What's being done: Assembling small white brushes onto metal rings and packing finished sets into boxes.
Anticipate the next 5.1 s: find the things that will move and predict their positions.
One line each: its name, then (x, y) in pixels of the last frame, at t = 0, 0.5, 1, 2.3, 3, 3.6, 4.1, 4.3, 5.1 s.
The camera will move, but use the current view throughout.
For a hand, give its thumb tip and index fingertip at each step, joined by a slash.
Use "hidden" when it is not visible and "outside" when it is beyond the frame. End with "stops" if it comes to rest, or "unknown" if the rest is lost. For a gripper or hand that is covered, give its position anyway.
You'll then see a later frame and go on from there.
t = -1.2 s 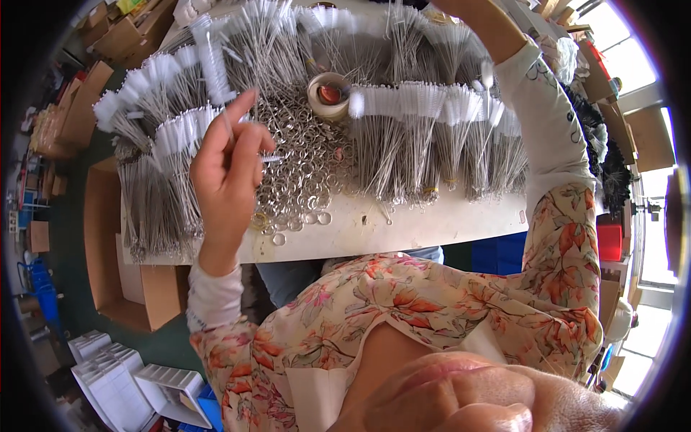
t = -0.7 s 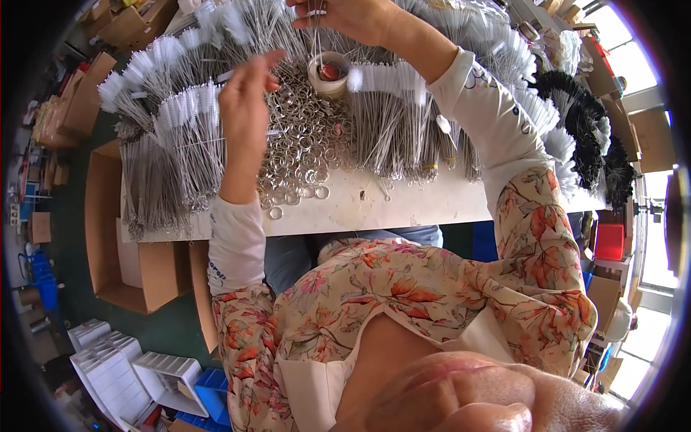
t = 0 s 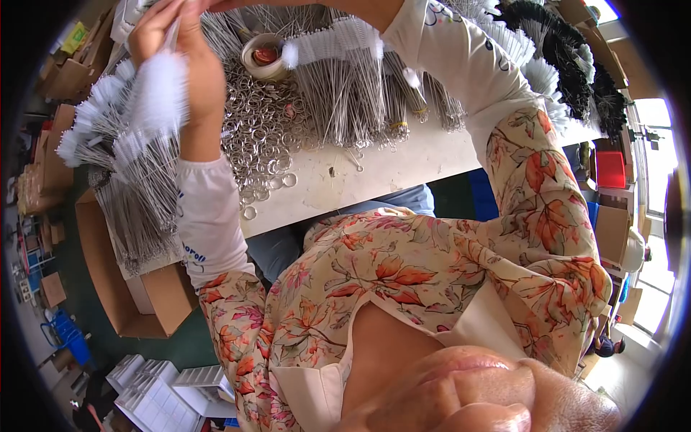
bunch of white wire brushes: (160, 86) hidden hidden (454, 155) (420, 128) (395, 146) (379, 157) (374, 160) (366, 166)
metal ring: hidden hidden hidden (295, 175) (302, 171) (289, 153) (281, 161) hidden hidden
left hand: (193, 3)/(180, 2) (405, 75)/(380, 40) (437, 49)/(426, 59) (287, 183)/(289, 172) (297, 175)/(297, 158) (287, 164)/(278, 143) (276, 167)/(276, 141) (205, 149)/(196, 129) (140, 82)/(141, 77)

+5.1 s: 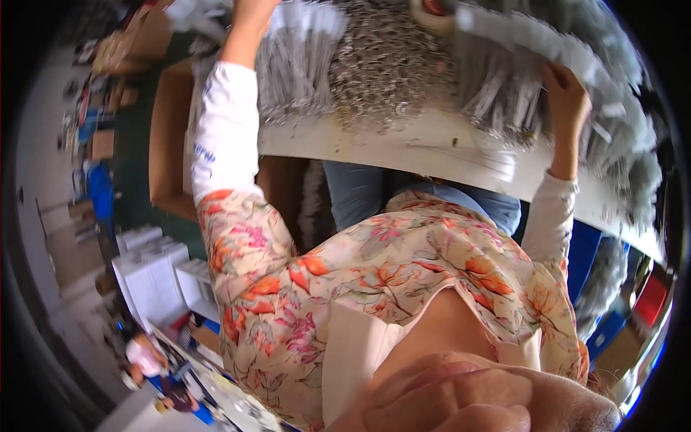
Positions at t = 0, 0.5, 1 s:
left hand: outside (230, 99)/(221, 100) (211, 101)/(211, 102)
right hand: (546, 67)/(552, 64) (622, 109)/(622, 96) (575, 97)/(579, 100)

